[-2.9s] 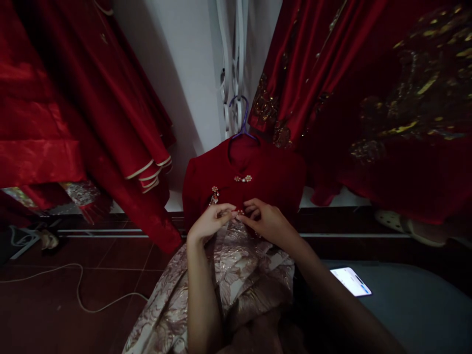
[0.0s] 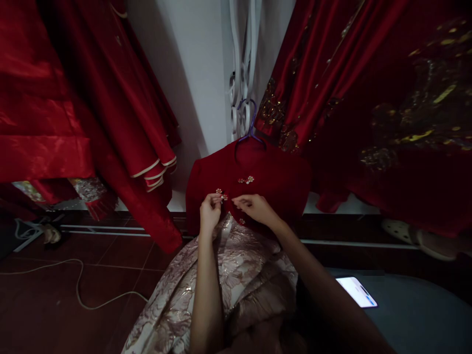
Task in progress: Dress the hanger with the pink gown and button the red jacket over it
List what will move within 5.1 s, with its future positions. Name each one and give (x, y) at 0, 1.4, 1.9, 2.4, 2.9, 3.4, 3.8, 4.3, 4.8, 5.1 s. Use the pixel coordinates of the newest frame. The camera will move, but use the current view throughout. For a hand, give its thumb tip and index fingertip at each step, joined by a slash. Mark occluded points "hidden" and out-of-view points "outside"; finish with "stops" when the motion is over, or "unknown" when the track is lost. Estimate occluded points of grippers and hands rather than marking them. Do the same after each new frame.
left hand: (220, 201)/(221, 196) (218, 214)/(207, 197) (217, 218)/(210, 201) (217, 216)/(216, 213) (232, 219)/(231, 215) (235, 219)/(231, 219) (233, 218)/(230, 221) (231, 219)/(230, 220) (232, 223)/(226, 219) (233, 223)/(226, 220)
right hand: (237, 203)/(232, 203) (243, 228)/(243, 222) (243, 228)/(244, 222) (241, 226)/(242, 221) (241, 219)/(242, 215) (238, 215)/(238, 211) (237, 215)/(237, 211) (235, 216)/(233, 212) (239, 214)/(236, 211) (236, 217)/(234, 213)

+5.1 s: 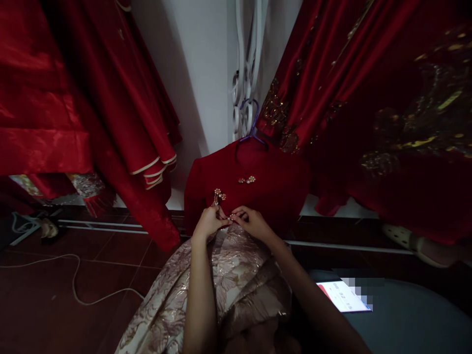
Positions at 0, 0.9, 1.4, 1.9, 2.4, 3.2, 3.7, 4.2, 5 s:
red jacket with flower clasps: (248, 186) (248, 187) (249, 186) (250, 187) (250, 187) (255, 188) (256, 191) (256, 172) (249, 177)
left hand: (231, 224)/(225, 220) (231, 222)/(228, 218) (236, 216)/(229, 209) (223, 198)/(223, 197) (223, 196)/(223, 197) (254, 184)/(249, 182) (251, 183)/(254, 184) (222, 174)/(218, 153) (194, 179)/(195, 179)
right hand: (235, 218)/(233, 214) (235, 220)/(234, 216) (239, 223)/(238, 220) (246, 230)/(244, 228) (246, 231)/(243, 229) (266, 244)/(261, 241) (259, 210)/(253, 207) (261, 162)/(280, 162) unknown

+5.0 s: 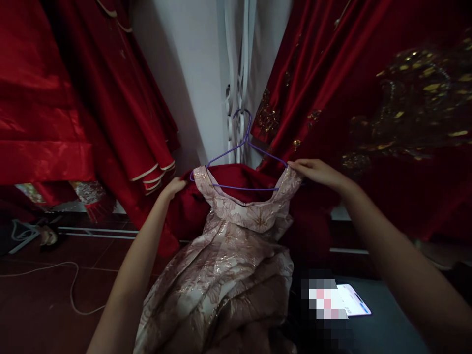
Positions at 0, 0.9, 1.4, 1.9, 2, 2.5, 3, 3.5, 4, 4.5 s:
red jacket with flower clasps: (240, 183) (201, 211) stops
left hand: (191, 185)/(192, 185) (192, 176)/(191, 178) (235, 198)/(234, 197) (244, 208)/(246, 205) (244, 207)/(246, 204) (247, 208)/(250, 205) (188, 180)/(191, 181) (183, 183)/(186, 186) (207, 160)/(208, 165) (205, 219)/(198, 216)

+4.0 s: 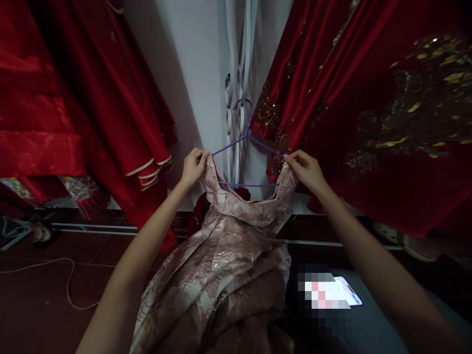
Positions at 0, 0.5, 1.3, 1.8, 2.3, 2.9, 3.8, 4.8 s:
red jacket with flower clasps: (201, 207) (202, 206) (209, 196) (202, 188) (206, 193) (214, 186) (235, 181) (239, 186)
pink brocade gown: (229, 264) (231, 264) (232, 269) (224, 283) stops
left hand: (206, 154)/(207, 159) (203, 214)/(196, 212) (225, 145)/(222, 145) (218, 157)/(217, 157) (216, 159)/(211, 159) (213, 161)/(213, 158) (224, 169)/(221, 160) (233, 179)/(225, 176)
right hand: (285, 158)/(287, 165) (284, 158)/(287, 164) (287, 164)/(290, 173) (246, 186)/(241, 190) (239, 180)/(244, 183) (300, 169)/(299, 166) (244, 168)/(245, 167) (242, 182)/(239, 175)

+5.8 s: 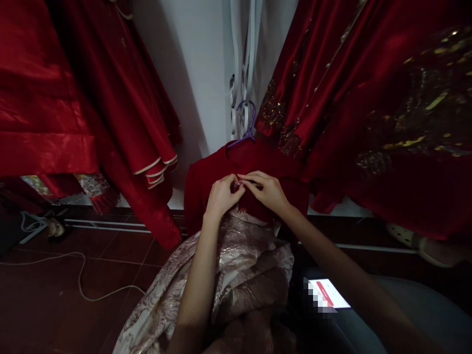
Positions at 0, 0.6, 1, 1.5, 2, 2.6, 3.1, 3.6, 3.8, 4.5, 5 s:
left hand: (243, 187)/(240, 189) (244, 188)/(245, 189) (248, 199)/(245, 196) (264, 223)/(265, 220) (242, 204)/(237, 199) (243, 209)/(245, 217) (228, 205)/(229, 203) (223, 203)/(220, 194) (222, 201)/(219, 193) (218, 199)/(218, 193) (218, 199)/(217, 195)
right hand: (246, 183)/(238, 176) (244, 186)/(246, 173) (260, 207)/(264, 193) (271, 203)/(272, 201) (263, 200)/(264, 185) (241, 207)/(246, 199) (245, 202)/(251, 201) (244, 204)/(250, 202) (232, 201)/(238, 200) (222, 194)/(224, 195) (223, 196)/(224, 196)

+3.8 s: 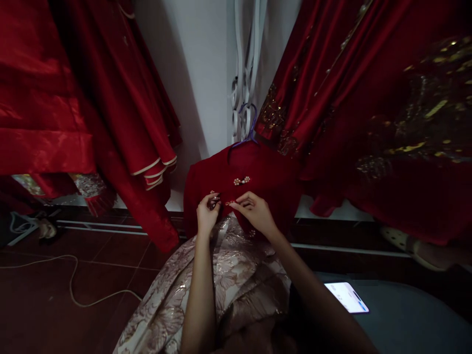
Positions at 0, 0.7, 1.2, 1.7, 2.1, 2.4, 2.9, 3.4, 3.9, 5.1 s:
left hand: (222, 203)/(220, 195) (219, 201)/(218, 195) (218, 202)/(217, 198) (217, 205)/(216, 198) (215, 215)/(219, 207) (212, 223)/(210, 206) (218, 218)/(213, 208) (233, 224)/(231, 216) (232, 223)/(231, 221) (233, 222)/(233, 222)
right hand: (234, 204)/(239, 203) (222, 197)/(225, 197) (224, 198)/(224, 198) (230, 204)/(226, 201) (247, 220)/(244, 221) (242, 226)/(244, 224) (239, 229)/(243, 225) (244, 222)/(251, 218) (236, 222)/(243, 218) (237, 218)/(241, 216)

